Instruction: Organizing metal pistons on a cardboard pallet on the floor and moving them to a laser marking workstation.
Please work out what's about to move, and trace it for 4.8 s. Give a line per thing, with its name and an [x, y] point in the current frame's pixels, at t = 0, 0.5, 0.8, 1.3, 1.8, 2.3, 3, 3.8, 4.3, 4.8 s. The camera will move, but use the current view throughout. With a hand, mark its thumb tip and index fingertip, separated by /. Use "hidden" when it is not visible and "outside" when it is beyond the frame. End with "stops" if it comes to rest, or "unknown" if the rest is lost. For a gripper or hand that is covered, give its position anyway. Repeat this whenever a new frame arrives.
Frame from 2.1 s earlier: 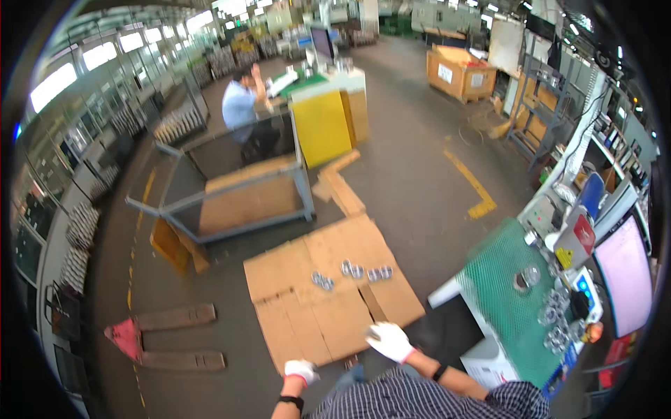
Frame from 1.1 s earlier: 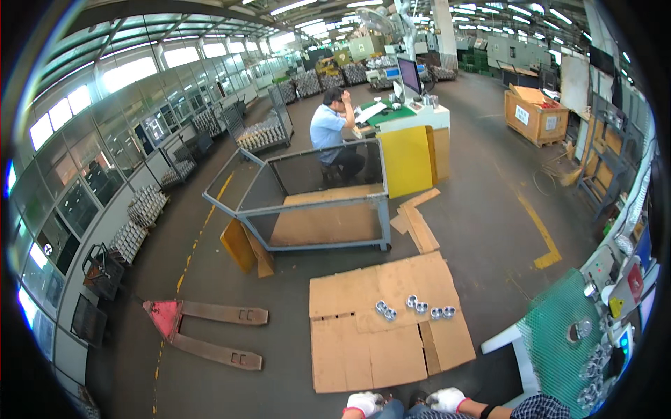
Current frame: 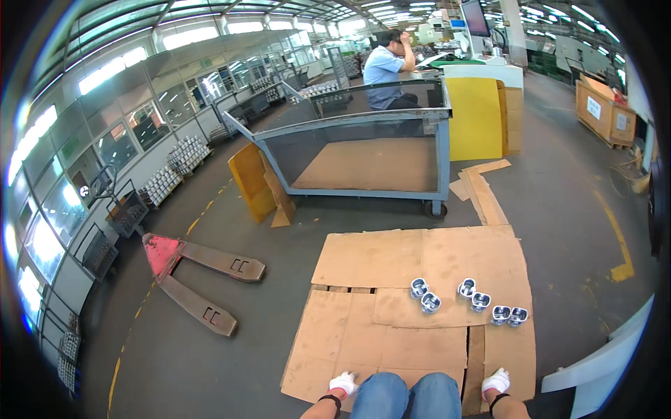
metal piston: [518, 316] [518, 316] [518, 316] [512, 330] [472, 321] [469, 324] [465, 358] [467, 387] stops
metal piston: [480, 302] [480, 302] [480, 302] [480, 302] [480, 302] [480, 302] [463, 337] [453, 374] stops
metal piston: [501, 314] [501, 314] [501, 314] [501, 314] [501, 314] [499, 311] [474, 340] [474, 367] stops
metal piston: [467, 288] [467, 288] [467, 288] [467, 288] [467, 288] [467, 288] [467, 288] [464, 285] [446, 287] [436, 282]
left hand: [359, 384]/[357, 373] [332, 400]/[330, 398] [335, 400]/[339, 402] [307, 404]/[313, 403] [308, 408]/[311, 405] [312, 406]/[310, 401] [328, 404]/[322, 397] [358, 387]/[344, 370] unknown
right hand: [488, 382]/[498, 375] [477, 376]/[480, 375] [488, 354]/[494, 348] [505, 335]/[506, 335] [468, 327]/[468, 327] [476, 322]/[481, 307] [466, 355]/[466, 348] [452, 296]/[466, 283] [437, 302]/[438, 286] [431, 296]/[427, 291]

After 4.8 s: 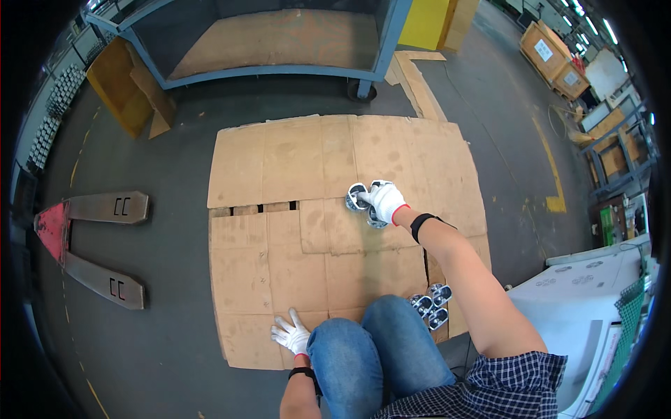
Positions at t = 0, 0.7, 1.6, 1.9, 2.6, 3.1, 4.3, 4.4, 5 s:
metal piston: [437, 317] [437, 317] [437, 317] [428, 317] [412, 314] [388, 394] hidden hidden hidden
metal piston: [421, 306] [421, 306] [421, 306] [407, 304] [397, 297] [391, 360] hidden hidden hidden
metal piston: [439, 294] [439, 294] [439, 294] [431, 293] [417, 291] [418, 357] hidden hidden hidden
metal piston: [358, 197] [490, 268] [479, 286] [482, 300] outside outside hidden hidden hidden
metal piston: [376, 217] [480, 289] [468, 307] [468, 322] outside outside hidden hidden hidden
metal piston: [381, 190] hidden [484, 300] [481, 317] hidden hidden hidden hidden hidden
right hand: [370, 204]/[363, 197] [482, 282]/[487, 272] [468, 305]/[473, 295] [467, 321]/[474, 314] outside outside unknown

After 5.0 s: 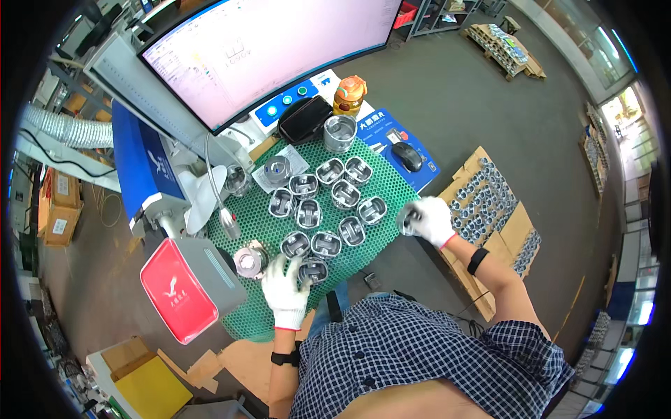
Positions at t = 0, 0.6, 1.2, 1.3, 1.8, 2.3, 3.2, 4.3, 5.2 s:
metal piston: [312, 272] [312, 272] [312, 272] [312, 272] [316, 267] [275, 348] [332, 301] [251, 253] [252, 264]
metal piston: [411, 219] [387, 180] stops
metal piston: [248, 261] [248, 261] [248, 261] [248, 261] [248, 261] [248, 261] hidden [290, 379] [284, 343]
left hand: [306, 283]/[298, 259] [309, 353]/[296, 347] [362, 358]/[354, 349] [357, 363]/[350, 354] [306, 376]/[293, 369] [312, 350]/[282, 333] [271, 264]/[259, 255] [298, 374]/[285, 368] [296, 338]/[269, 320]
right hand: [412, 217]/[410, 212] [396, 183]/[398, 173] [403, 292]/[400, 284] [386, 291]/[382, 282] [319, 266]/[319, 264] [276, 322]/[272, 325] [334, 274]/[325, 287] [259, 232]/[243, 237] [299, 327]/[296, 325]

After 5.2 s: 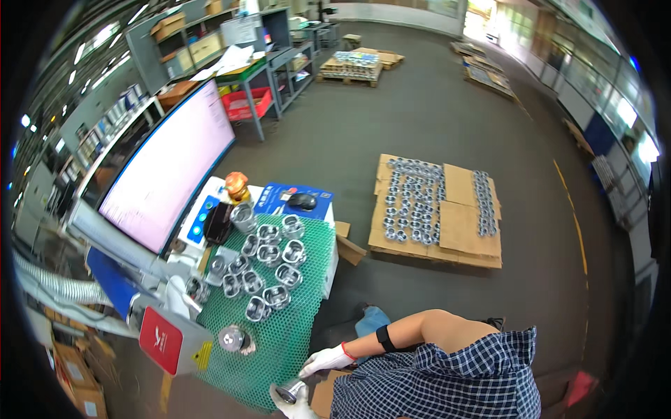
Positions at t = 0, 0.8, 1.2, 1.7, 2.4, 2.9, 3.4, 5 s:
metal piston: [232, 338] [232, 338] [232, 338] [232, 338] [232, 338] [232, 338] [232, 338] [328, 415]
metal piston: [258, 309] [258, 309] [258, 309] [258, 309] [255, 313] [285, 402] outside hidden
metal piston: [289, 391] [289, 393] [311, 399] [223, 374] [214, 372] stops
left hand: [304, 386]/[275, 385] [327, 380]/[285, 381] [344, 394]/[320, 395] [364, 402]/[346, 409] [330, 396]/[310, 397] [326, 406]/[305, 415] [287, 407]/[268, 416] [330, 409]/[324, 407]
right hand: [301, 377]/[304, 380] [287, 364]/[285, 381] [296, 381]/[301, 390] [233, 376]/[234, 373] [271, 316]/[263, 310] [279, 392]/[288, 390] [272, 407]/[257, 401] [246, 349]/[238, 338]

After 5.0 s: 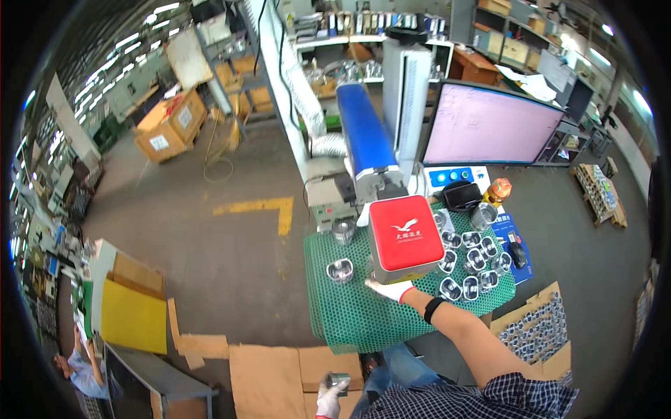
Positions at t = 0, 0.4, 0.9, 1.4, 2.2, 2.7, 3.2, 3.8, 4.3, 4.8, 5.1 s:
metal piston: [337, 382] [344, 359] [384, 351] [351, 349] [338, 298] stops
metal piston: hidden [381, 281] [381, 281] [381, 281] [381, 281] [381, 281] [381, 281] [381, 281] [357, 335] [337, 375] [331, 383]
metal piston: [451, 289] [451, 289] [451, 289] [451, 289] [451, 289] [447, 285] [348, 351] [388, 339] [424, 306] [378, 276] [379, 274]
left hand: [343, 381]/[338, 373] [356, 363]/[334, 347] [396, 364]/[378, 332] [367, 366]/[343, 342] [358, 376]/[343, 365] [371, 366]/[359, 350] [361, 372]/[330, 354] [399, 356]/[379, 338] [366, 278]/[359, 269] [353, 382]/[326, 368] [348, 387]/[322, 374]
right hand: [368, 283]/[372, 270] [397, 329]/[400, 312] [397, 347]/[384, 350] [366, 330]/[351, 338] [367, 341]/[358, 332] [438, 290]/[445, 288] [361, 326]/[349, 329] [385, 345]/[376, 327] [414, 296]/[415, 287] [378, 285]/[376, 265] [372, 278]/[371, 262]

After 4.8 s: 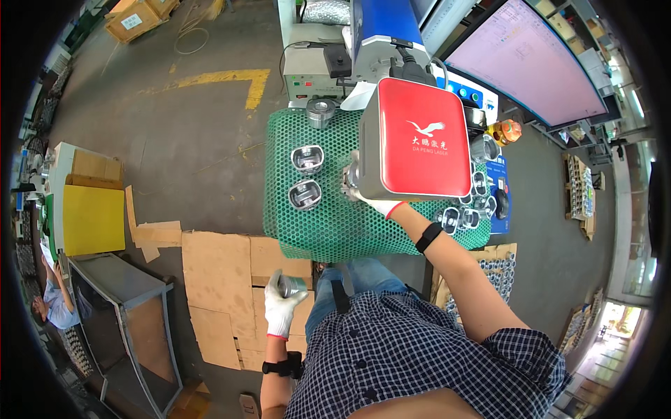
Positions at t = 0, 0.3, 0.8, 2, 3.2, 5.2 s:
metal piston: [290, 285] [284, 293] [295, 278] [331, 215] stops
metal piston: [354, 176] [356, 174] [361, 182] [361, 182] [361, 182] [287, 281]
metal piston: [450, 220] [450, 220] [450, 220] [450, 220] [299, 254] hidden
left hand: [305, 293]/[279, 271] [300, 298]/[274, 277] [312, 284]/[278, 245] [301, 272]/[299, 261] [320, 278]/[281, 244] [289, 277]/[283, 260]
right hand: [352, 186]/[355, 162] [346, 177]/[350, 158] [366, 219]/[376, 190] [334, 215]/[339, 202] [330, 242]/[317, 248] [343, 186]/[349, 172]

